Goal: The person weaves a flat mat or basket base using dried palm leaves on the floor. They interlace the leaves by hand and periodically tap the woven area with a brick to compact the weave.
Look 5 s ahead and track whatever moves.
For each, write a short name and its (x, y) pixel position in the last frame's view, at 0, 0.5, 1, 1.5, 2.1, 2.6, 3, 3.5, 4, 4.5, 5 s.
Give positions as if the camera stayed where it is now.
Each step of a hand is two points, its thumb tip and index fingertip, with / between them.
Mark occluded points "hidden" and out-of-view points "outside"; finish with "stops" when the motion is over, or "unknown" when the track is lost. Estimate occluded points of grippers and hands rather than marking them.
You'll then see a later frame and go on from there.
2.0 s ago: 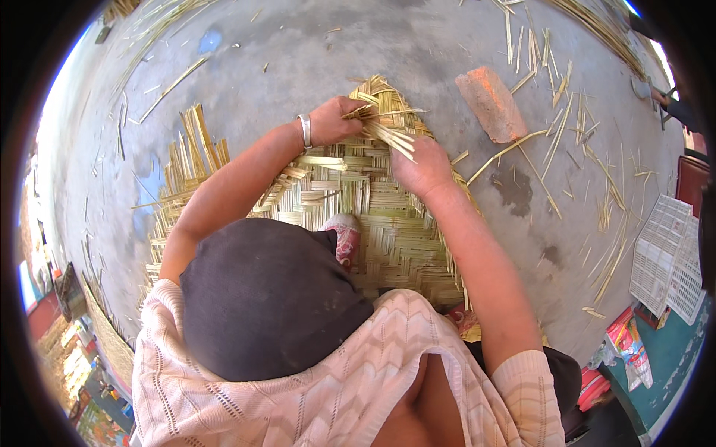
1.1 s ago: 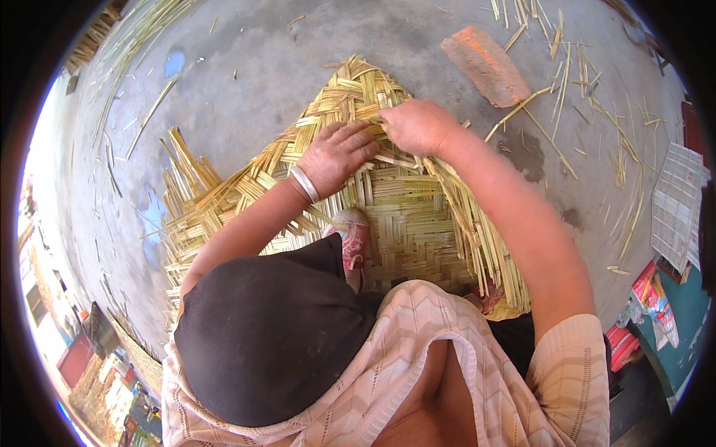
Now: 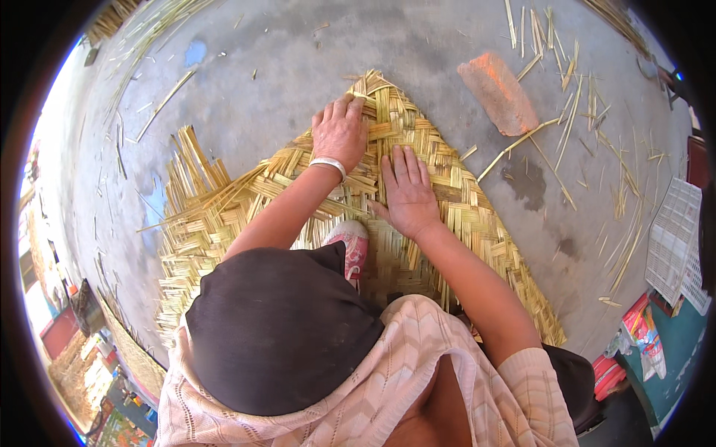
woven palm-leaf mat: (347, 207) (349, 207) (346, 211) (341, 213) (339, 215) (340, 210) (350, 215) (354, 214) (343, 217) (338, 218) (339, 222)
broken red brick: (498, 94) (498, 94) (498, 94) (498, 94) (498, 94) (498, 94) (498, 94) (497, 92) (453, 37) (372, 28) (379, 48)
left hand: (362, 121)/(360, 101) (373, 126)/(371, 103) (371, 133)/(371, 103) (370, 141)/(372, 104) (374, 135)/(372, 102) (377, 133)/(371, 99) (396, 205)/(416, 184) (398, 209)/(413, 194) stops

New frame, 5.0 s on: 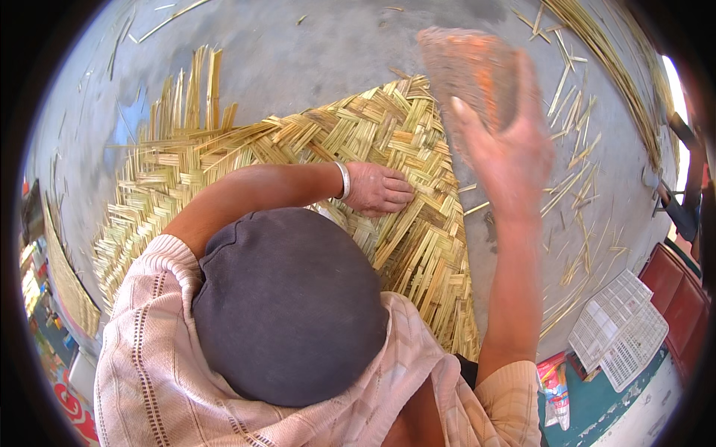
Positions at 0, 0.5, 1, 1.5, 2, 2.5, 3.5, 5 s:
woven palm-leaf mat: (313, 199) (320, 195) (349, 195) (326, 206) (317, 206) (288, 221) (209, 243) (223, 247)
broken red brick: (470, 80) (464, 134) (448, 152) (443, 138) (439, 131) (442, 133) (462, 155) (472, 121)
left hand: (381, 214)/(403, 205) (379, 211)/(400, 202) (370, 203)/(393, 194) (370, 200)/(376, 189) (364, 203)/(372, 183) (363, 204)/(371, 181) (132, 60)/(121, 20) (243, 209)/(250, 150)
right hand: (461, 106)/(524, 56) (457, 150)/(503, 111) (443, 175)/(476, 148) (443, 166)/(468, 136) (438, 165)/(465, 129) (440, 167)/(468, 129) (459, 178)/(495, 141) (482, 139)/(481, 85)

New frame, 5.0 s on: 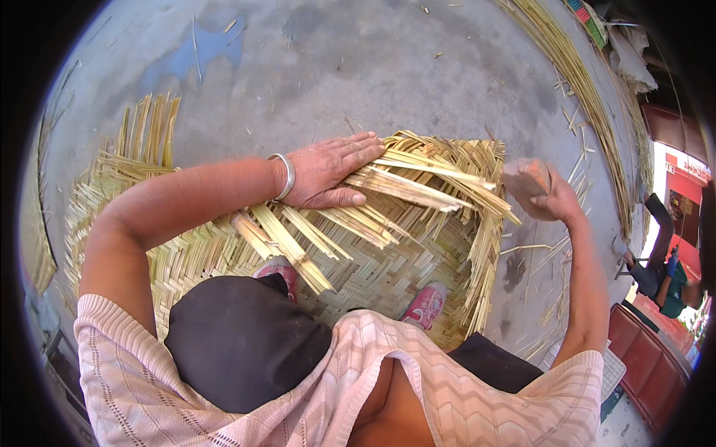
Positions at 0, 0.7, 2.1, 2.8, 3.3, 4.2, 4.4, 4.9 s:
woven palm-leaf mat: (313, 235) (307, 240) (312, 246) (309, 244) (307, 243) (262, 244) (257, 248) (233, 247)
broken red brick: (527, 186) (428, 118) (493, 51) (412, 120) (483, 76) (348, 142) (356, 119) (314, 138)
left hand: (362, 200)/(380, 144) (353, 227)/(380, 178) (350, 237)/(380, 206) unknown
right hand: (533, 200)/(539, 161) (456, 134)/(433, 98) (495, 94)/(504, 36) (447, 145)/(417, 98) (488, 111)/(505, 53) (384, 148)/(357, 114) (382, 137)/(363, 88) (347, 148)/(320, 108)

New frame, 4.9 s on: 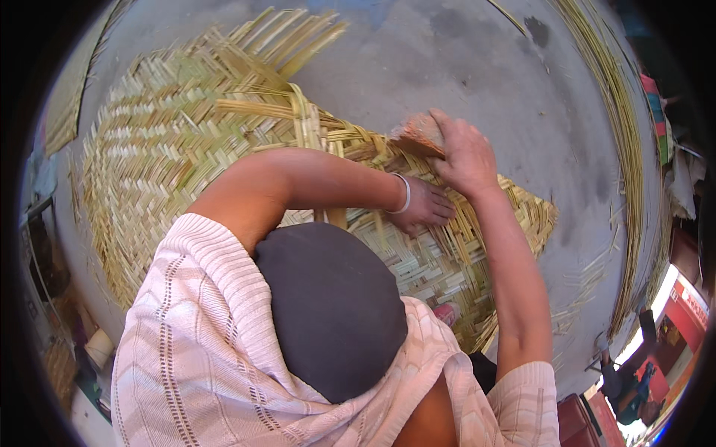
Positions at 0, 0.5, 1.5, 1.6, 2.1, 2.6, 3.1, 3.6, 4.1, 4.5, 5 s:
woven palm-leaf mat: (291, 196) (253, 183) (234, 206) (236, 208) (247, 198) (262, 200) (256, 203) (250, 206) (252, 202) (245, 221) (228, 238)
broken red brick: (420, 135) (432, 133) (407, 122) (374, 126) (329, 158) (359, 59) (364, 46) (314, 102) (355, 129) (223, 74) (259, 104)
left hand: (416, 238)/(446, 223) (303, 17)/outside (247, 174)/(285, 131) (244, 189)/(286, 154) (259, 186)/(293, 165) (257, 185)/(290, 164) unknown
right hand: (442, 158)/(438, 113) (443, 152)/(448, 107) (405, 135)/(422, 82) (385, 149)/(391, 91) (357, 167)/(335, 137) (372, 101)/(364, 37) (374, 91)/(374, 16) (344, 115)/(321, 71) (379, 142)/(358, 98) (265, 84)/(239, 43) (283, 114)/(267, 79)

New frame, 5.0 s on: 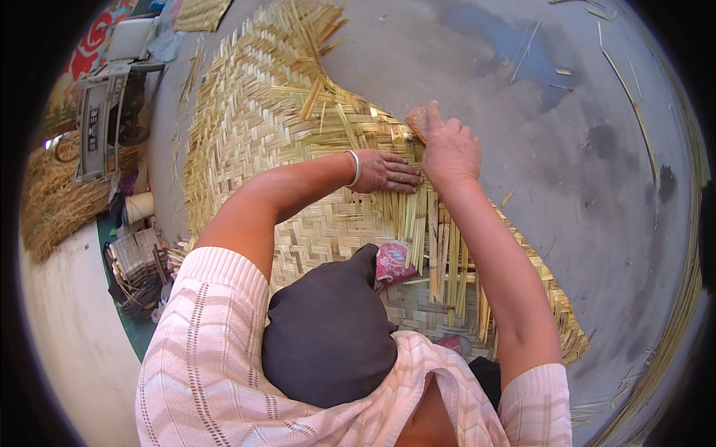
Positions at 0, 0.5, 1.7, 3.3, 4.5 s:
woven palm-leaf mat: (330, 212) (311, 219) (293, 142) (297, 132) (307, 149)
broken red brick: (420, 123) (423, 122) (439, 131) (464, 132) (348, 35)
left hand: (386, 184)/(415, 190) (389, 184)/(414, 189) (395, 191)/(428, 190) (305, 91)/(337, 72) (313, 125)/(339, 124)
right hand: (436, 145)/(437, 105) (436, 144)/(439, 103) (442, 146)/(459, 113) (458, 145)/(485, 116) (350, 74)/(348, 13)

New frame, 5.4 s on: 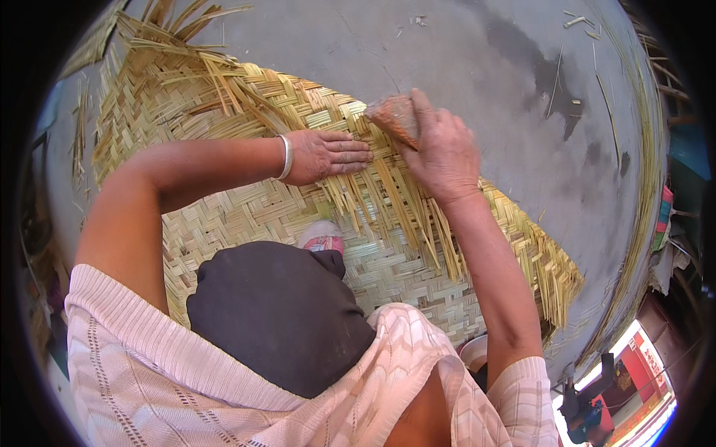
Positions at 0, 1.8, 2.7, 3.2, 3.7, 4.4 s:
woven palm-leaf mat: (308, 207) (259, 178) (229, 175) (232, 164) (234, 133) (199, 149)
broken red brick: (395, 120) (340, 96) (345, 86) (361, 86) (377, 87) (357, 62)
left hand: (327, 168)/(364, 165) (330, 182)/(359, 177) (332, 179)/(359, 174) (317, 180)/(375, 170) outside (178, 94)/(222, 46)
right hand: (410, 138)/(415, 94) (359, 117)/(357, 78) (359, 104)/(365, 64) (370, 103)/(386, 56) (376, 106)/(397, 62) (354, 82)/(379, 38)

